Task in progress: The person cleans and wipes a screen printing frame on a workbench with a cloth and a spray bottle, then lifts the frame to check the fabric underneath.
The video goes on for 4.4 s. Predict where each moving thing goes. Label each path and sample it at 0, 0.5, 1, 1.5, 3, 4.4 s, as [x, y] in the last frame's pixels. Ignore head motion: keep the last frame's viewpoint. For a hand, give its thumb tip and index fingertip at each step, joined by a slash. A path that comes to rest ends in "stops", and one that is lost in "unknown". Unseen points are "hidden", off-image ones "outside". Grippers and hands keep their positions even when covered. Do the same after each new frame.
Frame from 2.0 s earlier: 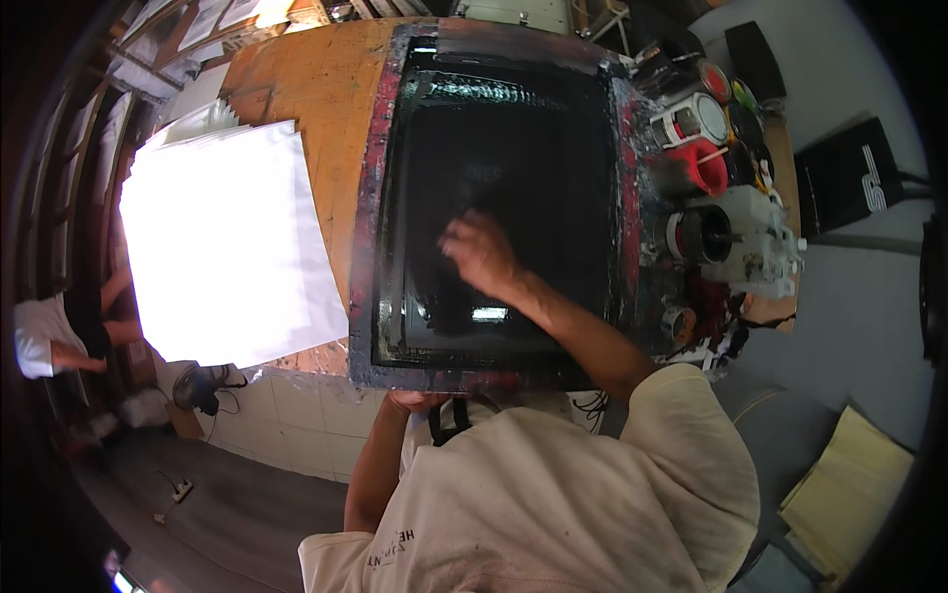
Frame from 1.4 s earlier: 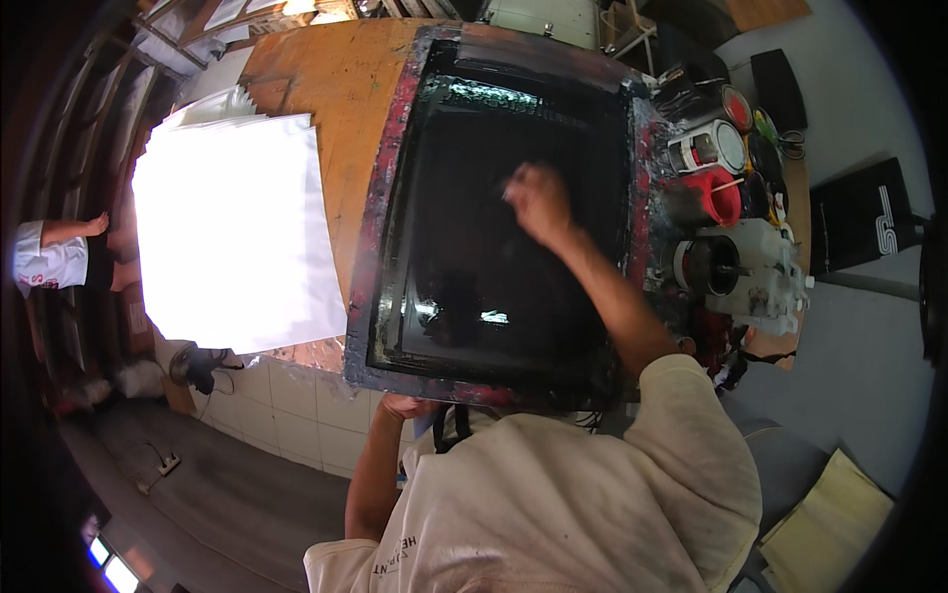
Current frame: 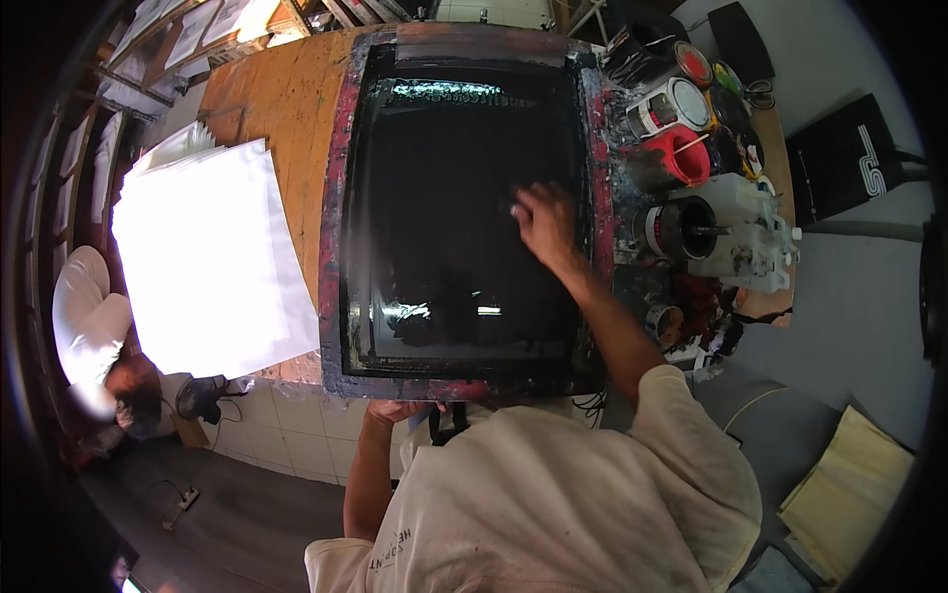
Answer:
small ink-blackened cloth: [526, 202] [528, 153] [496, 121] [574, 234] [407, 272] [497, 110]
left hand: [403, 397]/[432, 374] [406, 390]/[432, 368] [398, 391]/[416, 373] [408, 376]/[438, 365] [409, 385]/[444, 366] [399, 407]/[416, 368]
right hand: [511, 221]/[508, 213] [517, 163]/[514, 156] [485, 131]/[481, 122] [570, 257]/[559, 244] [411, 295]/[405, 293] [487, 118]/[482, 112]

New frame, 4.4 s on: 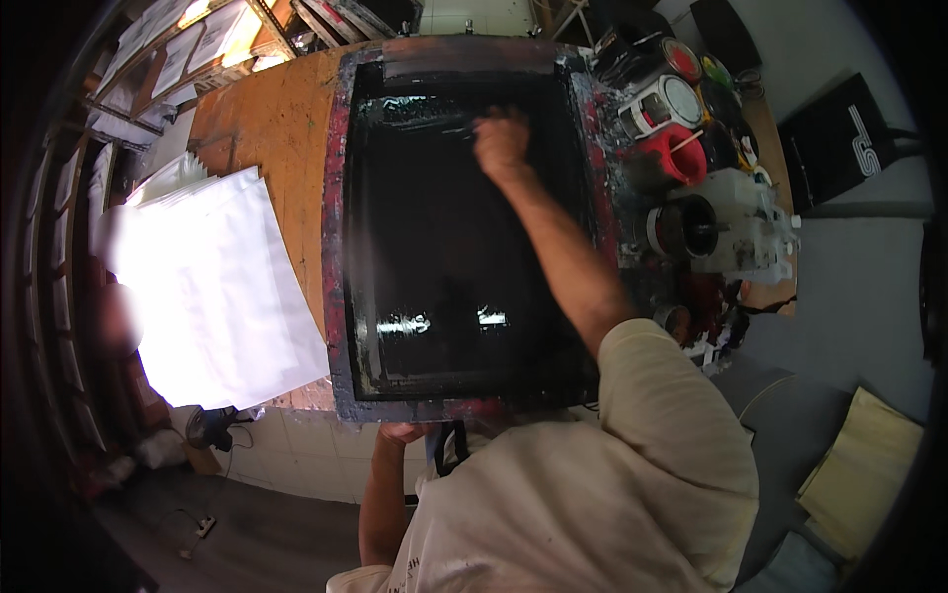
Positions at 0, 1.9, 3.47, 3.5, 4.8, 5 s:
small ink-blackened cloth: [490, 122] [562, 204] [413, 343] [417, 325] [394, 188] [522, 181]
left hand: [413, 427]/[427, 387] [415, 402]/[441, 381] [417, 401]/[454, 382] [419, 402]/[457, 382] [407, 398]/[427, 388] [401, 392]/[425, 386]
right hand: [480, 130]/[475, 125] [550, 226]/[541, 213] [424, 340]/[408, 338] [425, 331]/[408, 328] [398, 195]/[395, 189] [500, 192]/[496, 184]

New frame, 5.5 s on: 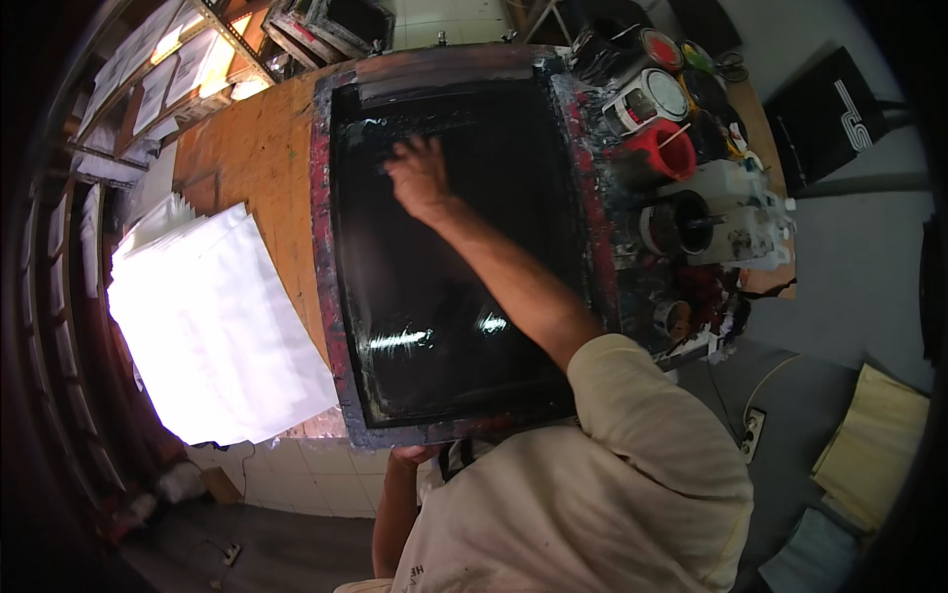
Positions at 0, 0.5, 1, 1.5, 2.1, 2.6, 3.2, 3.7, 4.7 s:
screen printing frame with black mesh: [452, 249] [457, 254] [471, 271] [475, 251] [463, 244] [493, 272] [547, 318] [548, 302] [524, 259]
small ink-blackened cloth: [400, 157] [560, 267] [428, 343] [730, 157] [735, 290] hidden hidden hidden hidden
dark red rag: [701, 291] [701, 291] [701, 291] [701, 291] [701, 291] [711, 286] [719, 348] [533, 333] [598, 308]
left hand: [409, 418]/[434, 401] [421, 410]/[448, 397] [432, 423]/[462, 395] [422, 427]/[445, 394] [408, 420]/[431, 396] [429, 444]/[439, 408] [367, 480]/[410, 468] [345, 492]/[396, 464] [341, 530]/[344, 453]
right hand: [406, 165]/[401, 163] [563, 284]/[550, 274] [429, 372]/[421, 367] [715, 177]/[717, 165] [729, 290]/[732, 275] [739, 273]/[736, 276] [769, 330]/[758, 316] [551, 334]/[559, 326] [571, 322]/[574, 313]

